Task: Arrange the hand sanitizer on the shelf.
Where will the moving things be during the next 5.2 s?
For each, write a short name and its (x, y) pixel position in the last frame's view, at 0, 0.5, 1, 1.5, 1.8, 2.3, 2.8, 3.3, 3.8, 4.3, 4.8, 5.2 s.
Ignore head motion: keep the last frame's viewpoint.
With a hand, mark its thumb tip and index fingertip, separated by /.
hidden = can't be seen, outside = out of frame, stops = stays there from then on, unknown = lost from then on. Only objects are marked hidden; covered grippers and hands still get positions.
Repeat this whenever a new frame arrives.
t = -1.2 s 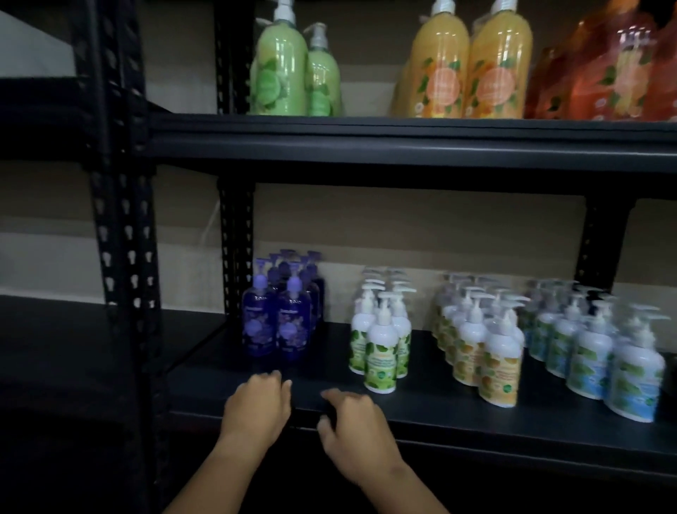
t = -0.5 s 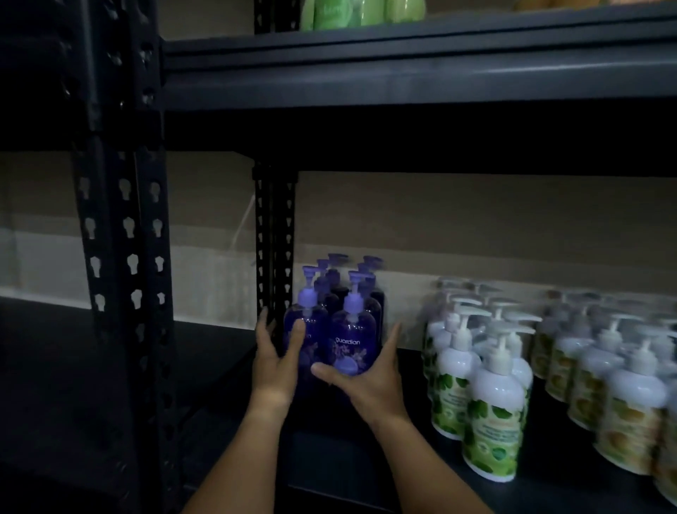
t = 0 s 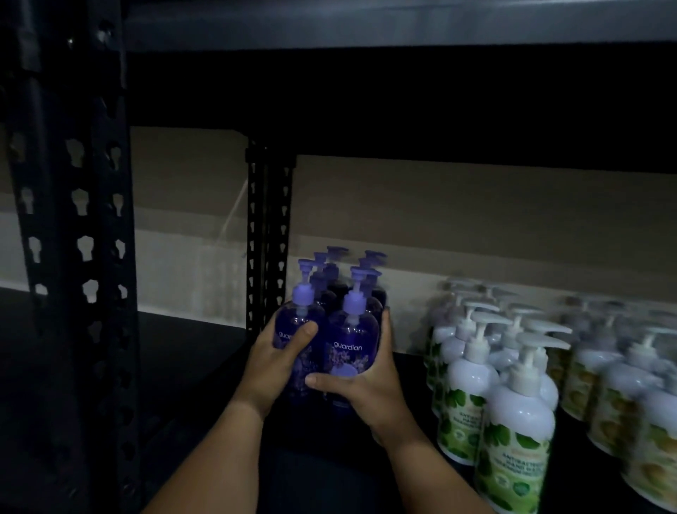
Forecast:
purple pump bottle: (351, 341) (353, 342) (352, 354) stops
white pump bottle with green label: (515, 443) (515, 443) (515, 443) (515, 443) (511, 433) (495, 430) (494, 424) (490, 421) (466, 415) stops
left hand: (316, 325)/(310, 305) (323, 338)/(305, 304) (320, 364)/(277, 337) (547, 495)/(441, 432) (573, 499)/(452, 355) (537, 476)/(451, 337) (558, 490)/(439, 333) (579, 501)/(434, 338) outside/(502, 470) outside/(639, 410) outside/(644, 355) outside/(657, 355)
right hand: (308, 387)/(363, 301) (312, 395)/(370, 303) (324, 452)/(405, 340) outside/(581, 489) outside/(613, 383) (491, 507)/(578, 356) (488, 508)/(578, 355) (489, 510)/(582, 361) outside/(630, 511) outside outside outside

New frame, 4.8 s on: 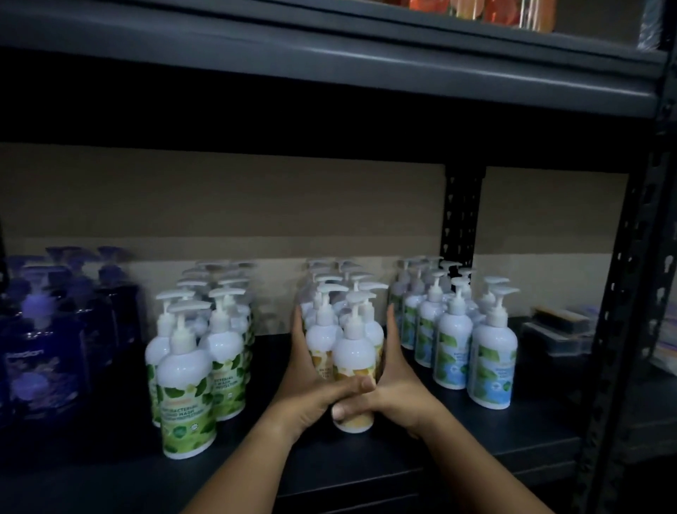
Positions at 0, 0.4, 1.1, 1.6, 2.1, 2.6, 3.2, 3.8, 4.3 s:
left hand: (378, 386)/(302, 300) (378, 382)/(308, 299) (378, 393)/(305, 301) (380, 410)/(294, 362) (513, 390)/(451, 369) (520, 365)/(426, 292) (515, 358)/(430, 290) (512, 360)/(431, 291) (499, 402)/(429, 331)
right hand: (332, 418)/(385, 305) (335, 417)/(383, 307) (335, 421)/(390, 306) (380, 440)/(417, 345) (476, 409)/(558, 331) (472, 391)/(527, 309) (467, 383)/(505, 309) (469, 400)/(506, 314) (475, 411)/(538, 355)

